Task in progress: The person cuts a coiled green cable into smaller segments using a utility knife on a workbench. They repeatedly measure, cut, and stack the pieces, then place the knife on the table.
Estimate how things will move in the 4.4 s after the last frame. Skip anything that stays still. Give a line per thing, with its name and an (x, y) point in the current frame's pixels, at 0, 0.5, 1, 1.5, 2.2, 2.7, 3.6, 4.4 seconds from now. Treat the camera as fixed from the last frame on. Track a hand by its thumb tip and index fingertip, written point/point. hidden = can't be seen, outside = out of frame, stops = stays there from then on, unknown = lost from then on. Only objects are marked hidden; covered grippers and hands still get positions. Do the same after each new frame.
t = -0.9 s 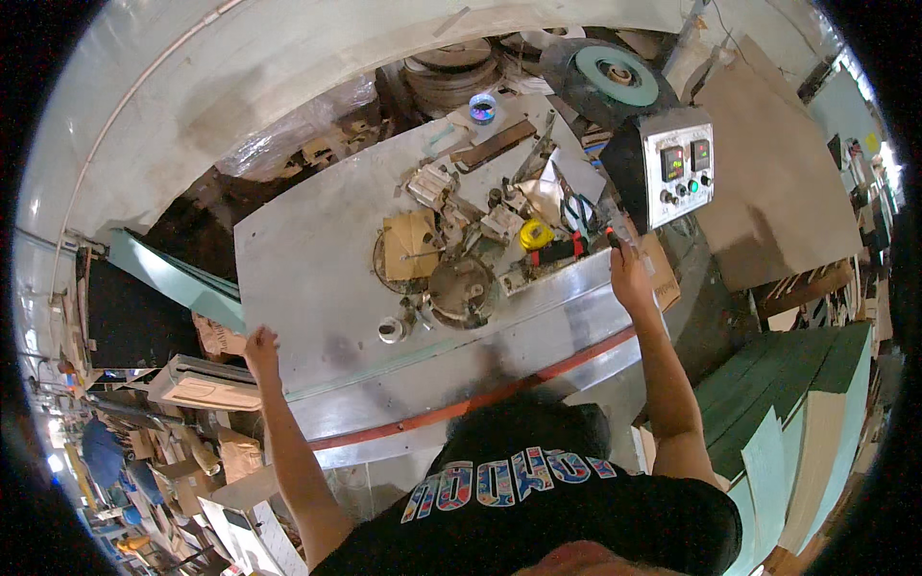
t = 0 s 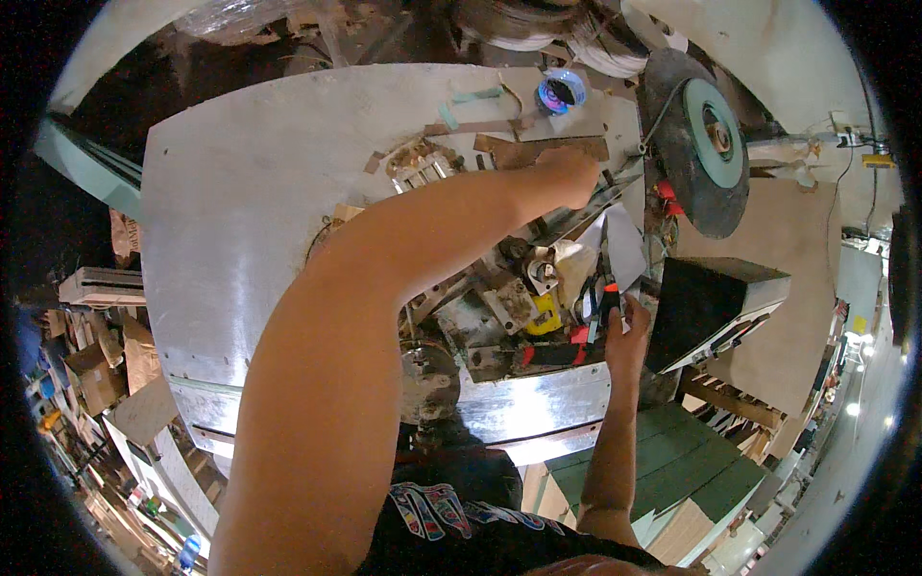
slim metal utility knife: (624, 312) (578, 278) (552, 262) (553, 260) (544, 258) (544, 255) (614, 328) (615, 384)
left hand: (573, 191)/(576, 182) (575, 194)/(576, 188) (574, 201)/(574, 186) (573, 204)/(571, 187) (571, 204)/(567, 188) (569, 203)/(566, 193) (553, 194)/(538, 185) outside
right hand: (616, 311)/(629, 295) (584, 296)/(575, 271) (561, 280)/(548, 259) (575, 284)/(574, 264) (561, 280)/(540, 253) (555, 288)/(534, 252) (615, 323)/(608, 308) (480, 486)/(472, 480)

